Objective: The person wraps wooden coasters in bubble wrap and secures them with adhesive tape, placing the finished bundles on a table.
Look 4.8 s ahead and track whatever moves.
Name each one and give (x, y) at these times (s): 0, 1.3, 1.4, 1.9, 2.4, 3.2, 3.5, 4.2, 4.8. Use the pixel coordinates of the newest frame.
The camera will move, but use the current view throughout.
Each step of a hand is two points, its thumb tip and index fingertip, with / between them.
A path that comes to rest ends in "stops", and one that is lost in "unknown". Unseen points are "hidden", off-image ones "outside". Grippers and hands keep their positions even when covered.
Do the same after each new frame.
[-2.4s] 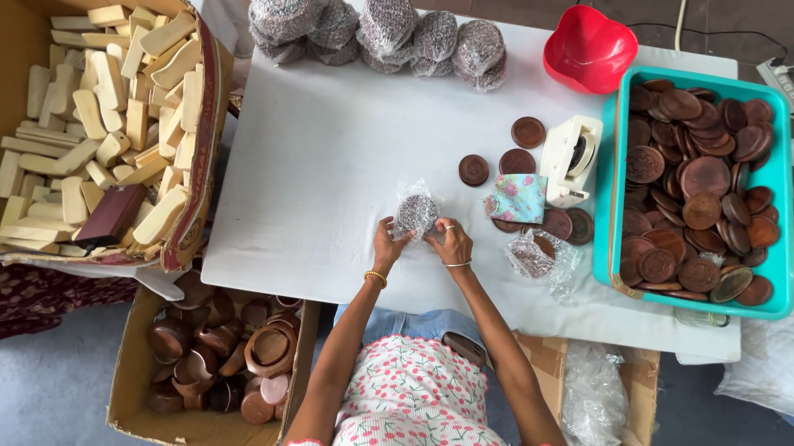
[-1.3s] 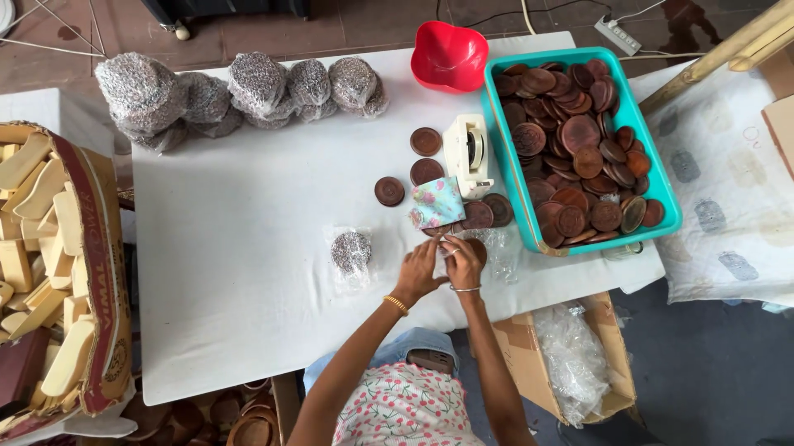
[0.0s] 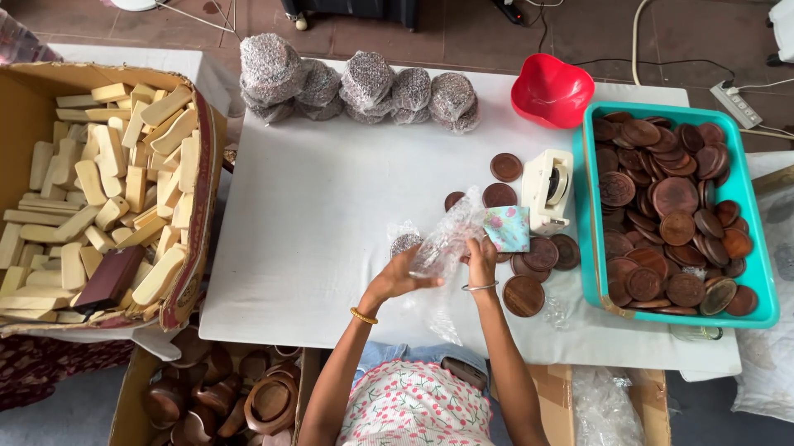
bubble-wrapped wooden coaster stack: (406, 247) (406, 247) (406, 247) (403, 253) (396, 248) (420, 257) stops
clear bubble wrap sheet: (447, 248) (371, 247) (345, 256) (308, 269) (312, 267) (354, 276) (390, 292) (394, 288) (423, 264)
left hand: (435, 273)/(428, 242) (313, 221)/(323, 229) (299, 225)/(310, 233) (314, 252)/(309, 257) (322, 253)/(316, 256) (359, 254)/(355, 249) (401, 305)/(410, 282) (348, 257)/(357, 254) (357, 240)/(360, 251)
right hand: (468, 238)/(462, 231) (438, 254)/(448, 239) (421, 253)/(440, 245) (395, 254)/(424, 247) (385, 265)/(414, 236) (414, 295)/(406, 255) (398, 324)/(377, 258) (431, 306)/(437, 294) (479, 235)/(478, 237)

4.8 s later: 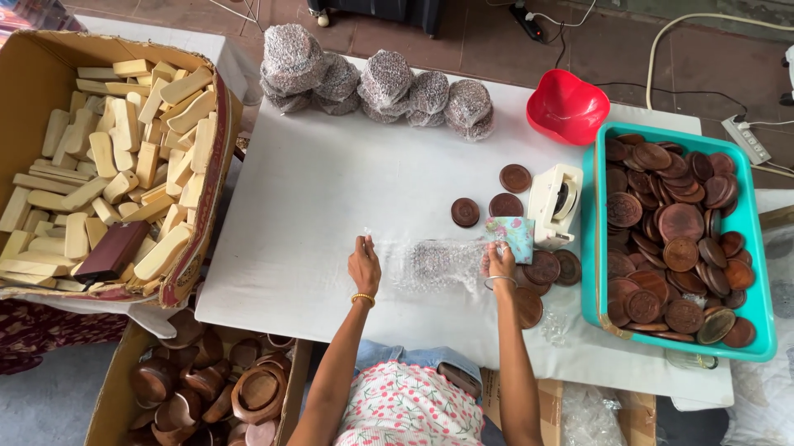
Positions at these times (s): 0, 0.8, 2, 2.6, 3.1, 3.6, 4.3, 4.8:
left hand: (367, 236)/(369, 247) (373, 242)/(362, 235) (445, 282)/(423, 240) (421, 262)/(407, 242) (418, 259)/(404, 242) (404, 256)/(415, 245) (429, 210)/(467, 237) (427, 220)/(438, 237)
right hand: (489, 242)/(487, 244) (478, 240)/(486, 245) (444, 252)/(451, 237) (452, 259)/(457, 246) (453, 259)/(451, 264) (441, 263)/(451, 255) (427, 286)/(418, 280) (411, 277)/(400, 273)

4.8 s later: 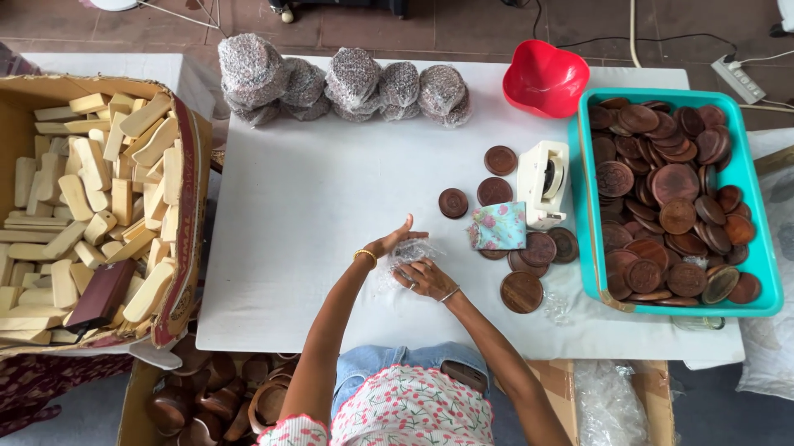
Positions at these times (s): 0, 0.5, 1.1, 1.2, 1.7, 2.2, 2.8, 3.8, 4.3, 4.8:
bubble-wrapped wooden coaster stack: (413, 258) (419, 261) (414, 264) (414, 266) (417, 259) (415, 261) (416, 266) (413, 244) (420, 243) (420, 244)
clear bubble wrap sheet: (411, 263) (416, 263) (414, 264) (414, 267) (416, 260) (415, 262) (416, 265) (411, 245) (421, 243) (420, 244)
left hand: (412, 217)/(428, 231) (425, 273)/(427, 235) (409, 243)/(411, 240) (410, 242)/(409, 240) (411, 231)/(410, 227) (412, 257)/(413, 255) (408, 276)/(413, 272) (407, 275)/(415, 253) stops
right hand: (405, 275)/(393, 273) (415, 282)/(408, 265) (420, 261)/(425, 260) (419, 264)/(421, 260) (417, 266)/(412, 246) (415, 266)/(418, 260) (411, 295)/(427, 254) (432, 259)/(439, 236) (560, 204)/(564, 206) (567, 213)/(569, 220)

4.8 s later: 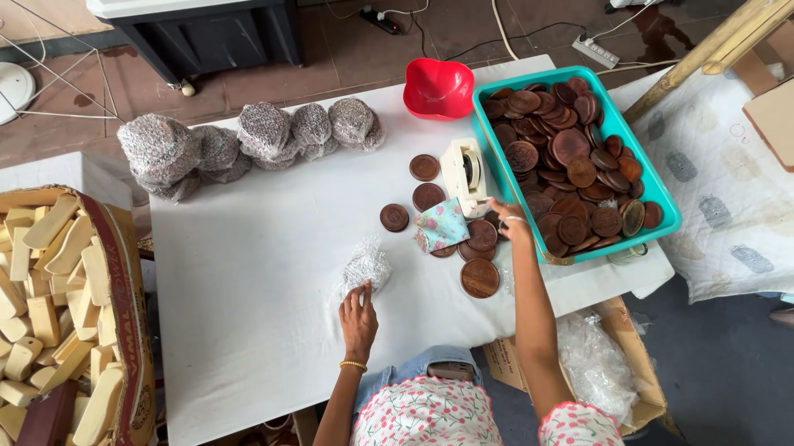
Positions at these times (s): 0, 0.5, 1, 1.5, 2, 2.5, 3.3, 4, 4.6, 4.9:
strip of clear tape: hidden (484, 203) (447, 227) (371, 272) (368, 277) (367, 279) hidden hidden hidden hidden
left hand: (366, 304)/(368, 280) (366, 307)/(367, 281) (365, 306)/(365, 279) (366, 306)/(367, 279) (365, 306)/(366, 280) (367, 306)/(365, 282) (360, 286)/(334, 265) (366, 287)/(338, 273) (364, 276)/(353, 273) (362, 275)/(354, 277)
right hand: (488, 199)/(492, 204) (488, 205)/(495, 204) (446, 227)/(446, 223) (367, 271)/(374, 271) (370, 277)/(399, 279) (362, 282)/(383, 273) (369, 285)/(379, 263) (370, 291)/(379, 267) (371, 284)/(375, 270) (370, 280)/(370, 273)

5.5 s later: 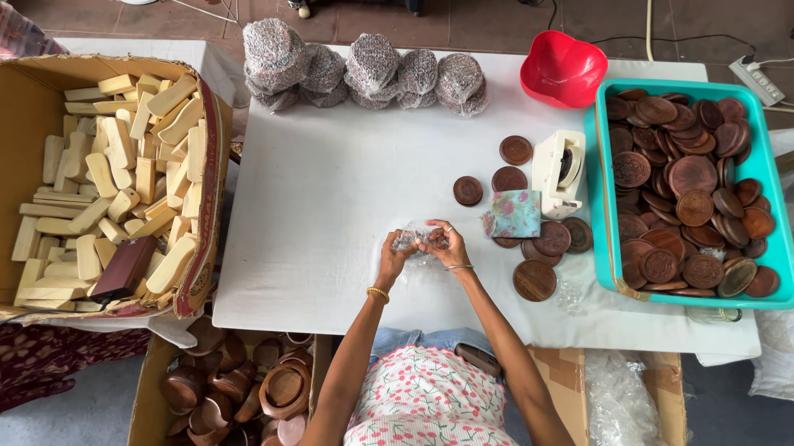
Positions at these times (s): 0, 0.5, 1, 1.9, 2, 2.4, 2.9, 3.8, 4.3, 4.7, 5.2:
left hand: (420, 239)/(411, 239) (418, 238)/(413, 226) (412, 247)/(415, 233) (389, 226)/(393, 209) (385, 230)/(388, 214) (419, 245)/(416, 223) (423, 244)/(422, 235) stops
right hand: (418, 248)/(425, 224) (418, 244)/(418, 234) (422, 242)/(421, 238) (428, 238)/(422, 229) (427, 238)/(421, 229) (428, 239)/(423, 230) (432, 240)/(428, 237) (430, 245)/(443, 232) (506, 213)/(516, 208) (572, 196)/(576, 195) (569, 187)/(568, 195)

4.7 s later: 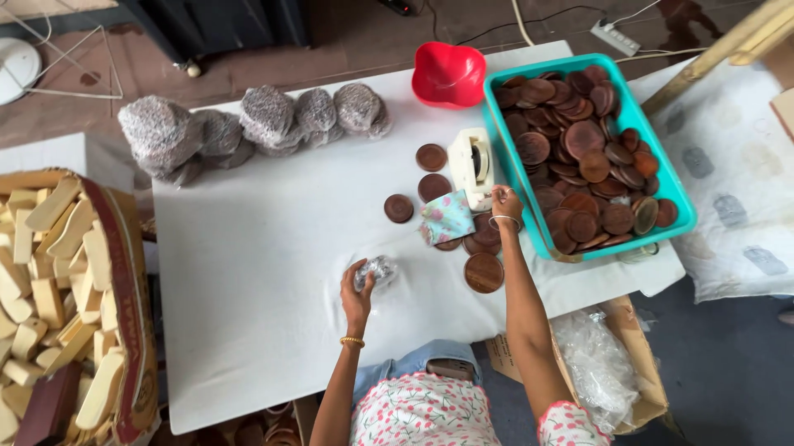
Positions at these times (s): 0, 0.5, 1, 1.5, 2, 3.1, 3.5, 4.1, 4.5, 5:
bubble-wrapped wooden coaster stack: (377, 274) (376, 274) (377, 274) (374, 274) (372, 271) (374, 276) (377, 274) (379, 270) (360, 264) (381, 286)
clear bubble wrap sheet: (377, 274) (376, 274) (377, 274) (374, 274) (372, 271) (374, 276) (377, 274) (379, 270) (360, 264) (381, 286)
strip of clear tape: hidden hidden (488, 199) (496, 210) (384, 267) (376, 272) hidden hidden hidden hidden
left hand: (372, 274)/(365, 262) (371, 273)/(364, 263) (371, 273)/(364, 263) (370, 272)/(363, 262) (370, 271)/(362, 260) (384, 286)/(366, 263) (384, 284)/(366, 262) (386, 283)/(366, 262) (336, 264)/(349, 272) (353, 271)/(370, 292)
right hand: (493, 186)/(497, 184) (488, 179)/(490, 186) (488, 206)/(489, 206) (496, 212)/(500, 212) (384, 269)/(388, 270) (380, 273)/(412, 274) (379, 270)/(401, 271) (386, 274)/(405, 253) (394, 291)/(403, 248) (395, 301)/(382, 278)

